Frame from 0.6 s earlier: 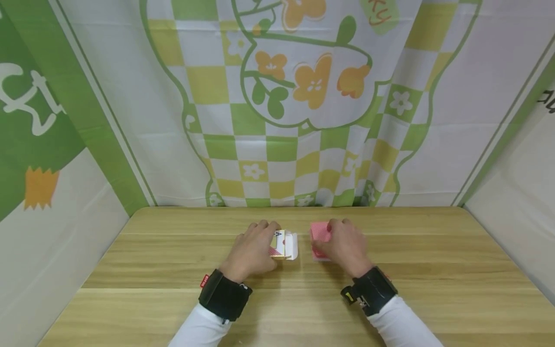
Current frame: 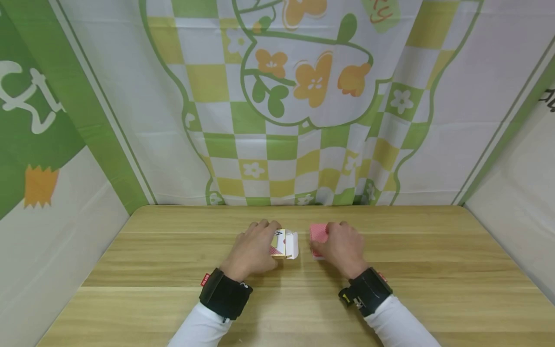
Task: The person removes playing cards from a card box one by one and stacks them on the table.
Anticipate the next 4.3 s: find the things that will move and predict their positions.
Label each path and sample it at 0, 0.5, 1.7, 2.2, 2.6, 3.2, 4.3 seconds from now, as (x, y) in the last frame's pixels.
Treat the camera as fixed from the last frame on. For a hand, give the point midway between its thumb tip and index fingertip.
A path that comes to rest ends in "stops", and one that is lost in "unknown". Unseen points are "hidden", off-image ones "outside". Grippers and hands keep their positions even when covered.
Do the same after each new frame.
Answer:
right hand: (311, 238) (312, 241) (311, 242) (311, 243) (312, 243) (310, 240) (284, 242)

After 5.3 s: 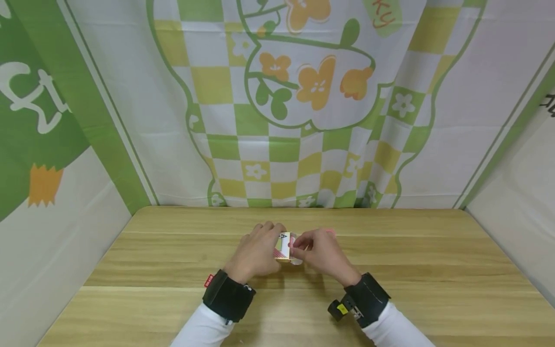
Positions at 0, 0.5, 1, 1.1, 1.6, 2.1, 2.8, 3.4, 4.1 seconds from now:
right hand: (285, 249) (288, 248) (292, 246) (293, 246) (296, 245) (297, 245) (297, 239) (288, 246) (292, 248)

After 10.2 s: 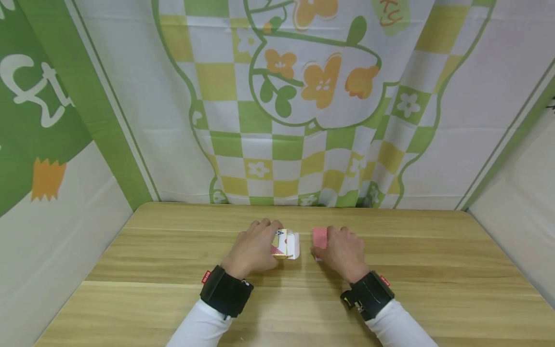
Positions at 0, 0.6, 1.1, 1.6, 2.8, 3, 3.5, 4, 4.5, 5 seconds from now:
right hand: (313, 246) (312, 245) (311, 235) (295, 232) (284, 247) (284, 248) (285, 247) (291, 245) (296, 246) (299, 247)

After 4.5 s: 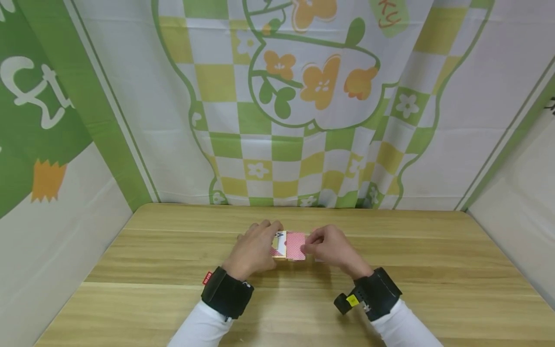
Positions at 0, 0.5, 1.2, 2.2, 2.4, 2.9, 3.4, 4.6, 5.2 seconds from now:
pink-backed playing card: (296, 246) (297, 245) (299, 244) (300, 248) (300, 247) (300, 248) (302, 247) (314, 240) (318, 233)
right hand: (296, 246) (299, 248) (303, 245) (289, 251) (289, 251) (290, 252) (295, 252) (307, 246) (311, 238)

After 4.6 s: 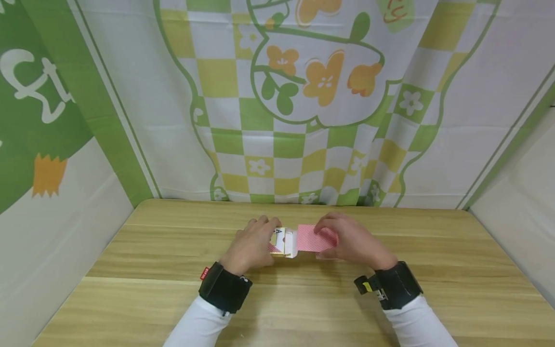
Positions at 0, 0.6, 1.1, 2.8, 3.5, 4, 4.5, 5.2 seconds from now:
pink-backed playing card: (316, 238) (319, 230) (321, 226) (323, 233) (322, 235) stops
right hand: (308, 244) (312, 236) (311, 229) (315, 233) (315, 237) stops

